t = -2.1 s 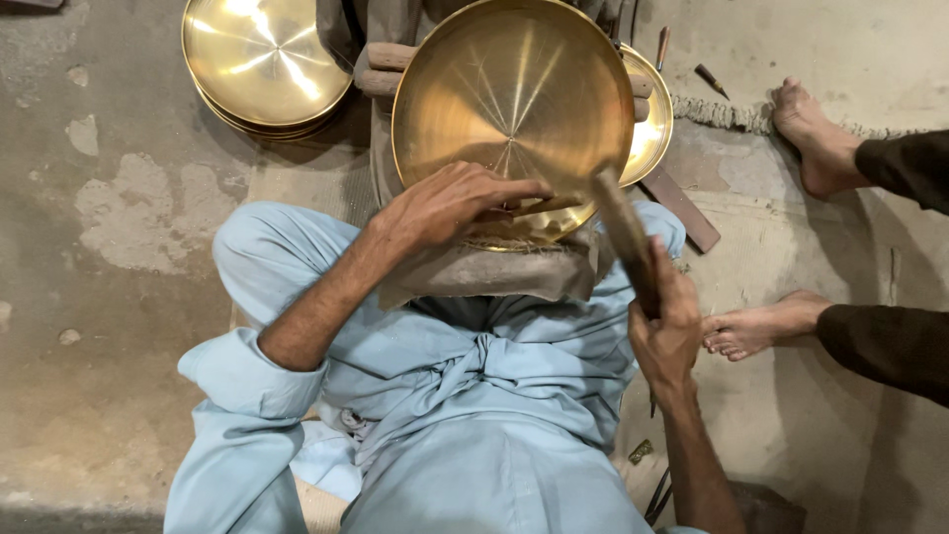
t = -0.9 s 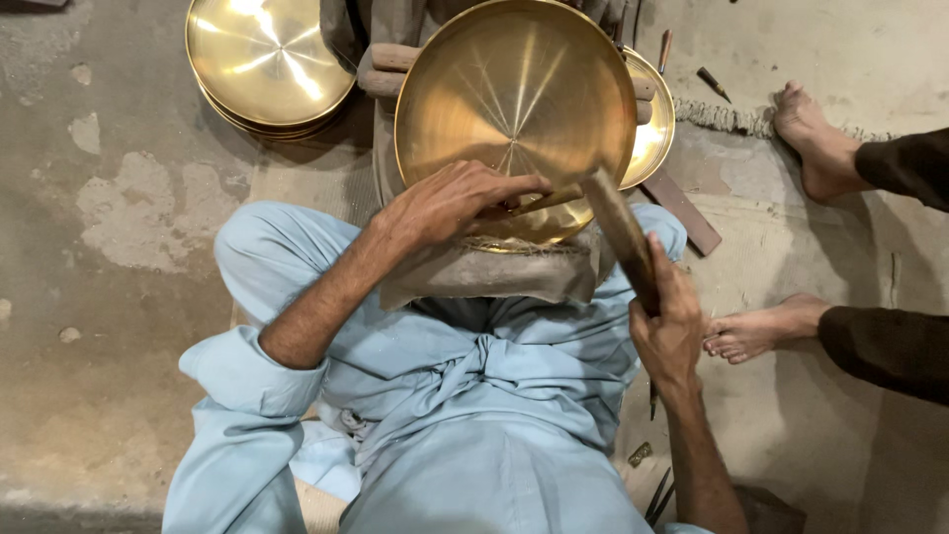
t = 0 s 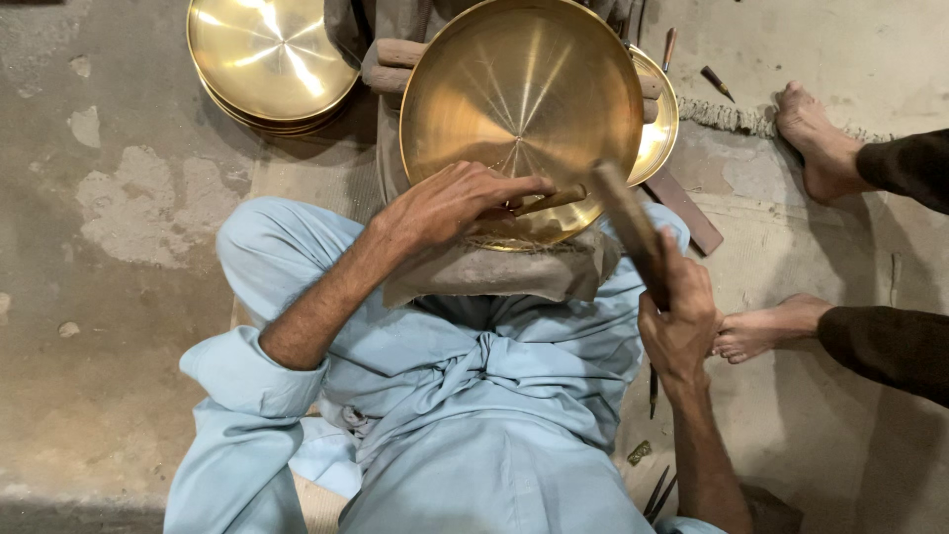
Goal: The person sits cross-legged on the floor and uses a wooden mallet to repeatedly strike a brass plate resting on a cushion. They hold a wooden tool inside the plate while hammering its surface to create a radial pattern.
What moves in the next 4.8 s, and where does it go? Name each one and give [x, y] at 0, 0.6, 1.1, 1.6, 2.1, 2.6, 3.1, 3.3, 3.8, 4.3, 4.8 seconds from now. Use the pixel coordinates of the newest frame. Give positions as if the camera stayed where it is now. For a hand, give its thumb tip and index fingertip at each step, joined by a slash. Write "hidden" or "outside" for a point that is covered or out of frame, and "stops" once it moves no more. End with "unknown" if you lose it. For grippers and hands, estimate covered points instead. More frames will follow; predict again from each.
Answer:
long wooden mallet: [635, 237] [693, 236] [649, 198] [624, 87] [640, 85] [663, 135] [660, 107] [667, 91] [715, 97] [618, 107] [586, 58]
small engraving chisel: [546, 202] [545, 198] [483, 157] [479, 160] [478, 154] [393, 133] [424, 123] [433, 114] [461, 111] [461, 118] [461, 126]
left hand: [504, 217]/[546, 185] [513, 200]/[548, 174] [495, 195]/[474, 141] [484, 197]/[472, 141] [486, 190]/[473, 141] [426, 169]/[387, 123] [454, 157]/[416, 111] [461, 149]/[428, 106] [476, 144]/[442, 87] [485, 143]/[448, 94] [486, 143]/[457, 114]
right hand: [651, 289]/[676, 234] [639, 279]/[678, 227] [642, 262]/[680, 194] [655, 168]/[655, 92] [663, 145]/[642, 98] [623, 184]/[646, 164] [617, 161]/[641, 135] [622, 146]/[648, 116] [662, 156]/[700, 120] [654, 145]/[658, 86] [627, 90]/[593, 33]

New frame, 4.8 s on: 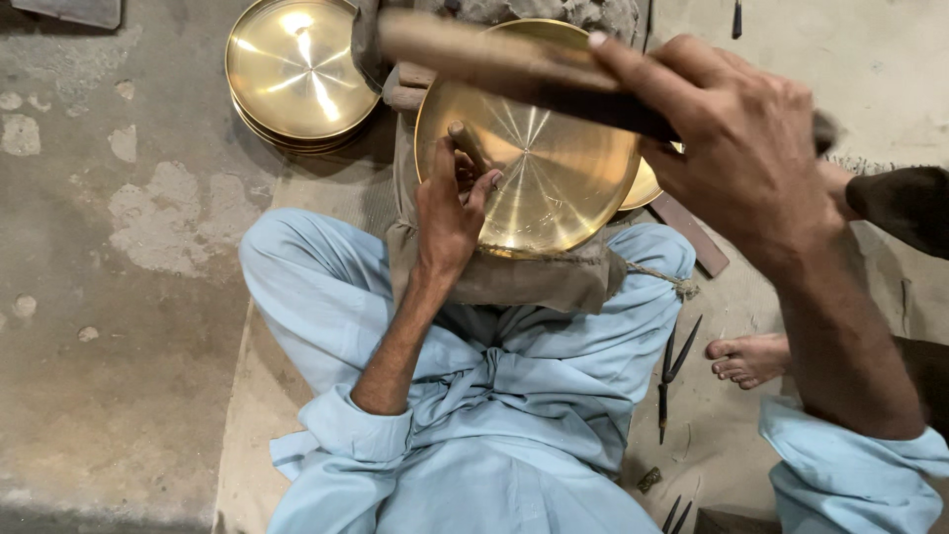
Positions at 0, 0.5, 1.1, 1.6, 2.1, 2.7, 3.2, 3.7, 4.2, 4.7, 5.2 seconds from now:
long wooden mallet: [593, 89] [603, 63] [625, 73] [618, 76] [629, 83] [640, 88] [655, 78] [659, 83] [646, 97] [672, 85] [653, 96]
small engraving chisel: [473, 153] [477, 145] [481, 149] [483, 148] [488, 150] [494, 151] [500, 153] [505, 156] [507, 161] [509, 165] [508, 168]
left hand: [496, 169]/[470, 142] [501, 167]/[470, 120] [504, 169]/[473, 123] [506, 171]/[475, 127] [512, 177]/[485, 130] [514, 180]/[490, 136] [512, 183]/[496, 136] [509, 186]/[499, 139] [515, 190]/[505, 141] [515, 194]/[504, 143] [514, 199]/[507, 154]
right hand: [632, 119]/[600, 65] [639, 96]/[614, 32] [664, 104]/[638, 40] [646, 106]/[618, 39] [657, 111]/[629, 43] [660, 117]/[624, 73] [665, 120]/[651, 70] [672, 114]/[658, 50] [670, 123]/[658, 59] [700, 136]/[693, 66] [674, 131]/[654, 61]

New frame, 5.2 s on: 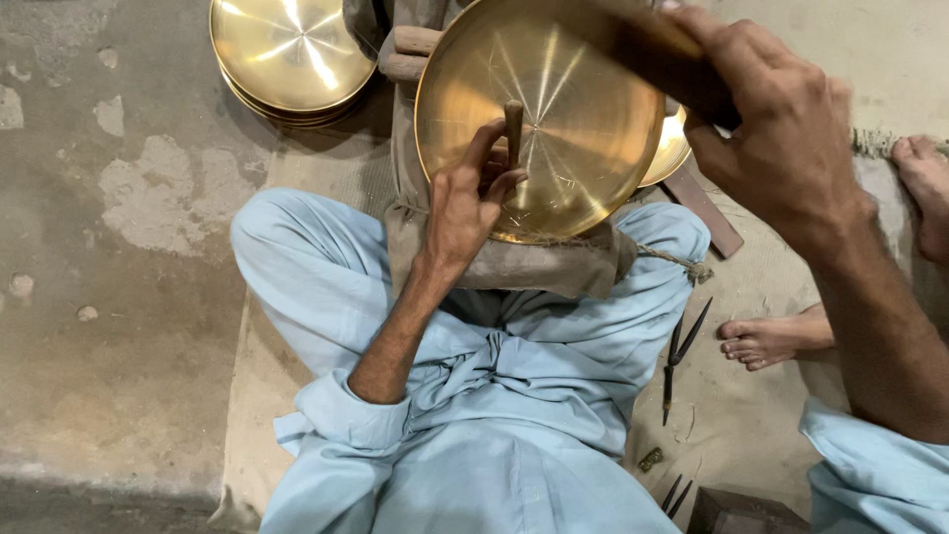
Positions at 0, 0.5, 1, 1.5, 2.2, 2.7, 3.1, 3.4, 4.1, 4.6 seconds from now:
long wooden mallet: [670, 62] [660, 72] [647, 83] [653, 103] [666, 89] [656, 73] [638, 103] [636, 101] [654, 71] [662, 80]
small engraving chisel: [513, 141] [516, 142] [518, 142] [521, 149] [519, 153] [516, 152] [517, 151] [521, 156] [524, 158] [529, 163]
left hand: [519, 174]/[512, 126] [518, 176]/[510, 125] [515, 175]/[513, 122] [515, 181]/[513, 126] [517, 187]/[510, 127] [519, 187]/[513, 130] [523, 189]/[509, 129] [525, 196]/[514, 130] [521, 193]/[520, 134] [514, 197]/[526, 132]
right hand: [690, 101]/[673, 23] [694, 99]/[675, 40] [696, 102]/[668, 48] [686, 112]/[659, 65] [683, 123]/[653, 82] [672, 122]/[653, 50] [678, 124]/[640, 74] [680, 125]/[645, 66] [683, 131]/[649, 56] [691, 135]/[680, 52]

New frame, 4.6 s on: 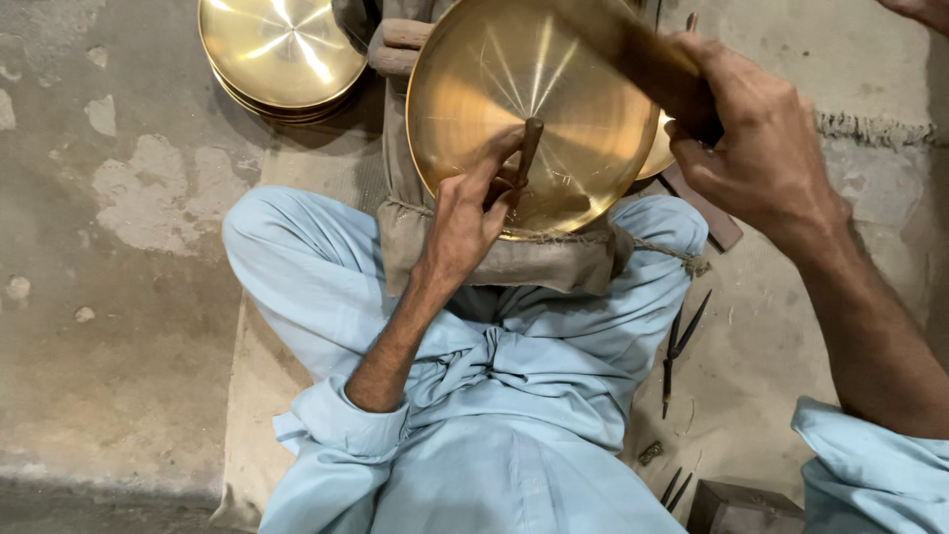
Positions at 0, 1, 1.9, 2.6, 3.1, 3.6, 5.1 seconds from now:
long wooden mallet: [660, 71] [695, 103] [724, 141] [742, 132] [720, 162] [736, 175] [750, 157]
small engraving chisel: [526, 157] [507, 104] [587, 118] [594, 126] [599, 135] [606, 137] [589, 130]
left hand: [512, 191]/[522, 126] [518, 149]/[498, 70] [566, 145]/[606, 90] [560, 151]/[610, 106] [562, 146]/[606, 113] [562, 145]/[604, 119] [552, 157]/[595, 102]
right hand: [689, 126]/[677, 42] [670, 188]/[705, 146] [669, 224]/[710, 179] [705, 200]/[765, 144] [721, 209]/[754, 144] [722, 208]/[758, 145] [731, 212]/[754, 141]

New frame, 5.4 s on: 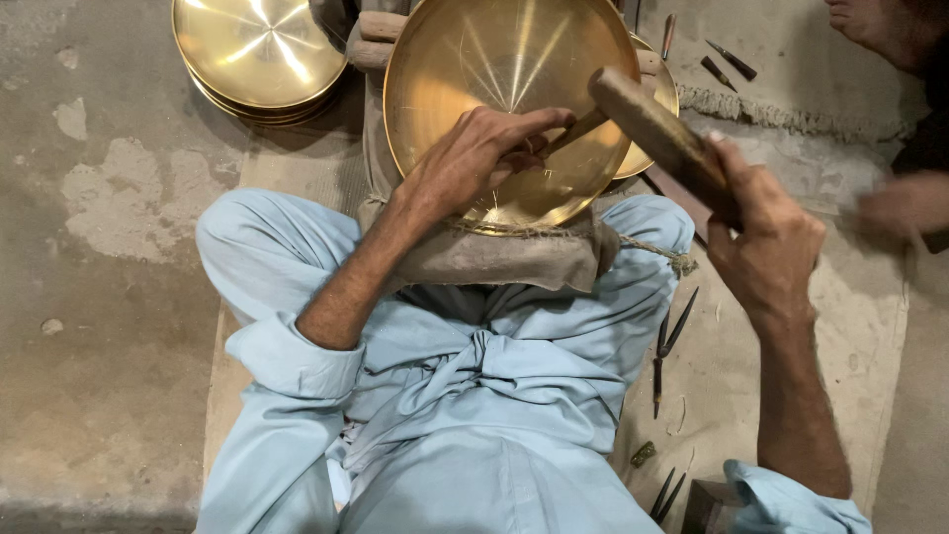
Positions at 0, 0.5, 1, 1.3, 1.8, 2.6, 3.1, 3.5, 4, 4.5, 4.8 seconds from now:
long wooden mallet: [679, 151] [686, 137] [680, 134] [697, 131] [709, 119] [678, 132] [738, 114] [685, 109] [661, 122] [651, 126] [653, 127]
small engraving chisel: [571, 133] [568, 131] [566, 134] [568, 132] [563, 133] [561, 137] [567, 142] [569, 139] [565, 144] [561, 145] [558, 148]
left hand: [540, 158]/[580, 109] [538, 162]/[569, 104] [537, 165]/[568, 109] [535, 168]/[564, 111] [538, 169]/[560, 106] [538, 171]/[561, 114] [540, 174]/[568, 116] [539, 175]/[565, 119] [533, 178]/[563, 122] [537, 178]/[557, 126] [529, 179]/[555, 127]
right hand: [716, 198]/[735, 131] [739, 188]/[746, 129] [732, 186]/[733, 128] [723, 177]/[744, 132] [710, 183]/[737, 133] [699, 184]/[723, 125] [715, 188]/[738, 133] [712, 170]/[736, 131] [709, 177]/[717, 132] [701, 181]/[710, 133] [700, 180]/[703, 131]

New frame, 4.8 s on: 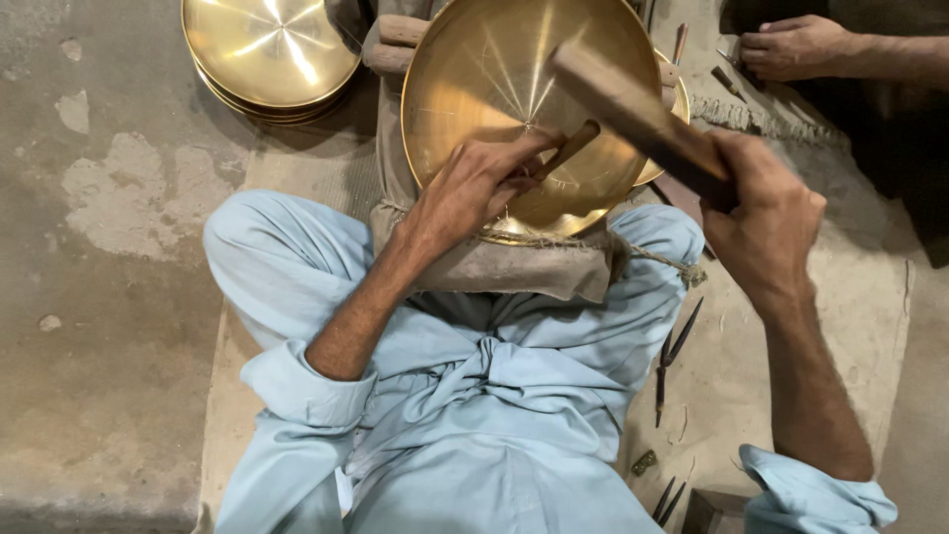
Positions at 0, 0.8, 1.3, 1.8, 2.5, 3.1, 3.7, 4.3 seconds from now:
long wooden mallet: [658, 133] [734, 106] [708, 143] [719, 127] [690, 111] [698, 104] [706, 92] [667, 135]
small engraving chisel: [564, 153] [561, 155] [566, 156] [562, 158] [556, 158] [550, 156] [546, 160] [541, 153]
left hand: [533, 183]/[562, 132] [537, 190]/[558, 131] [535, 189]/[560, 129] [534, 192]/[554, 128] [532, 192]/[554, 134] [529, 196]/[541, 132] [517, 198]/[539, 133] [519, 195]/[532, 134]
right hand: [704, 188]/[709, 139] [691, 181]/[732, 130] [713, 191]/[718, 124] [700, 201]/[700, 128] [693, 176]/[712, 112] [679, 179]/[681, 103] [693, 157]/[716, 71] [690, 179]/[676, 104]

